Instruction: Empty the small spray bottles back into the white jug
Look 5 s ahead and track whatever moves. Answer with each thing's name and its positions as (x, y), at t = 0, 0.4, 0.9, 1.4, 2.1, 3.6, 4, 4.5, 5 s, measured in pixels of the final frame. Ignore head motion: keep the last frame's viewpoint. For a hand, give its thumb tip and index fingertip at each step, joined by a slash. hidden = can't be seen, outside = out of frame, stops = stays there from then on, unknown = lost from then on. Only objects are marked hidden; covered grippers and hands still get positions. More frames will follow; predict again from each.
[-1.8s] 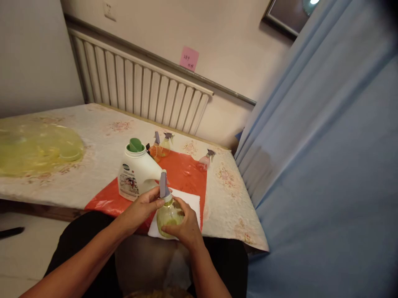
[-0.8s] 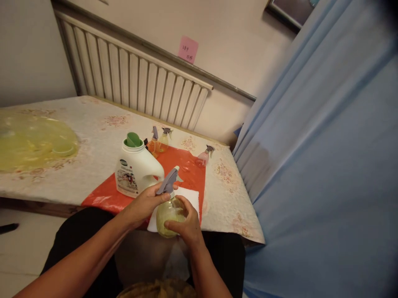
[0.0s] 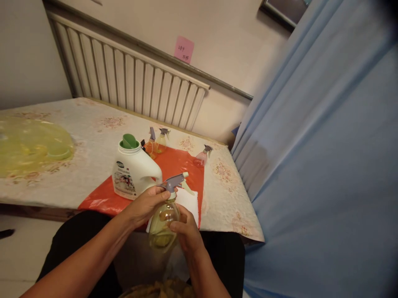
yellow spray bottle with grey trigger: (165, 219) (164, 222) (165, 221) (167, 219) (166, 219) (165, 226) stops
right hand: (169, 226)/(166, 207) (172, 224)/(164, 211) (171, 229)/(168, 210) (168, 227)/(170, 206) (167, 228)/(168, 208) (175, 223)/(165, 215) (178, 221)/(166, 212) (180, 221)/(166, 216) (181, 218)/(168, 214)

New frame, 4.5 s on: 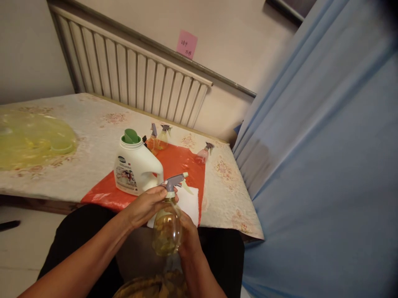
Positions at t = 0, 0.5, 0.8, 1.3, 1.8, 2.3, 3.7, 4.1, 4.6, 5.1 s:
yellow spray bottle with grey trigger: (168, 223) (168, 222) (169, 223) (169, 214) (170, 208) (170, 210) (167, 209) stops
left hand: (170, 191)/(175, 194) (170, 190)/(176, 192) (169, 192)/(175, 194) (167, 190)/(169, 188) (163, 185)/(165, 185) (162, 187)/(166, 190) (157, 189)/(160, 188) stops
right hand: (180, 215)/(167, 211) (182, 213)/(168, 209) (184, 212)/(166, 212) (187, 204)/(165, 207) (171, 221)/(183, 204) (188, 210)/(173, 210) (183, 215)/(172, 215) (186, 211)/(173, 211) (170, 227)/(177, 211) (179, 217)/(180, 211)

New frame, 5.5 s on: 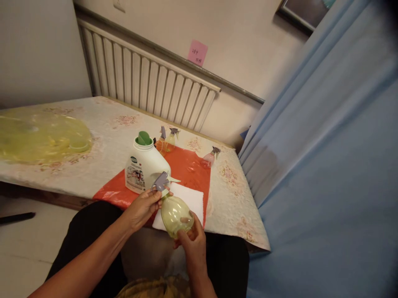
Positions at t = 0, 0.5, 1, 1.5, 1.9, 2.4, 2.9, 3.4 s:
left hand: (165, 192)/(168, 190) (167, 193)/(169, 191) (166, 192)/(169, 190) (170, 191)/(171, 190) (175, 191)/(176, 188) stops
right hand: (178, 228)/(188, 211) (186, 219)/(185, 213) (185, 225)/(180, 216) (188, 218)/(186, 213) (183, 227)/(190, 212) (185, 224)/(190, 211) (181, 227)/(186, 213) (185, 225)/(181, 216)

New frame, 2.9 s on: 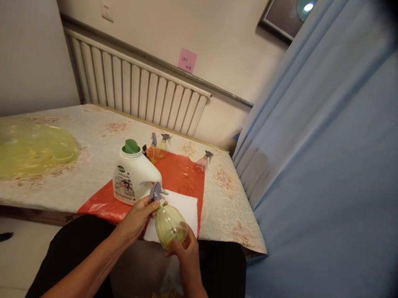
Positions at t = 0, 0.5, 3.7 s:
yellow spray bottle with grey trigger: (169, 222) (169, 223) (162, 168)
left hand: (163, 200)/(164, 201) (165, 202)/(167, 200) (173, 206)/(177, 200)
right hand: (172, 238)/(178, 222) (176, 236)/(173, 226) (207, 161)/(210, 160)

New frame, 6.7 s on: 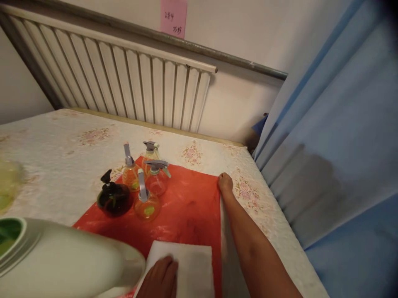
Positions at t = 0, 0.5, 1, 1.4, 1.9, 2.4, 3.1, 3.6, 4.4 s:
white jug with green spout: (62, 263) (62, 263) (62, 263) (62, 263) (67, 273) (66, 255) (186, 282) (208, 235) (193, 203)
left hand: (173, 278)/(176, 263) (171, 278)/(178, 275) outside outside outside outside outside outside outside
right hand: (218, 176)/(221, 173) (201, 240)/(196, 232) outside/(162, 285) outside/(163, 271) (82, 289)/(103, 259) (98, 274)/(112, 251) outside/(227, 288) (233, 246)/(237, 237) (208, 210)/(213, 203)

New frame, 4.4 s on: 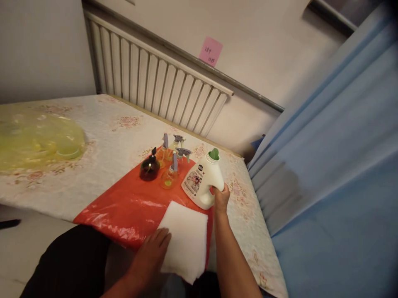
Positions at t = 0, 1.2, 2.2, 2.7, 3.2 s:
white folded cloth: (183, 240) (176, 244) (175, 245) (176, 247) (201, 275)
left hand: (158, 249)/(171, 236) (158, 252)/(156, 261) (158, 258)/(153, 265) unknown
right hand: (214, 186)/(217, 184) (179, 215)/(179, 209) (177, 212)/(180, 206) (182, 216)/(183, 211) (224, 257)/(223, 247)

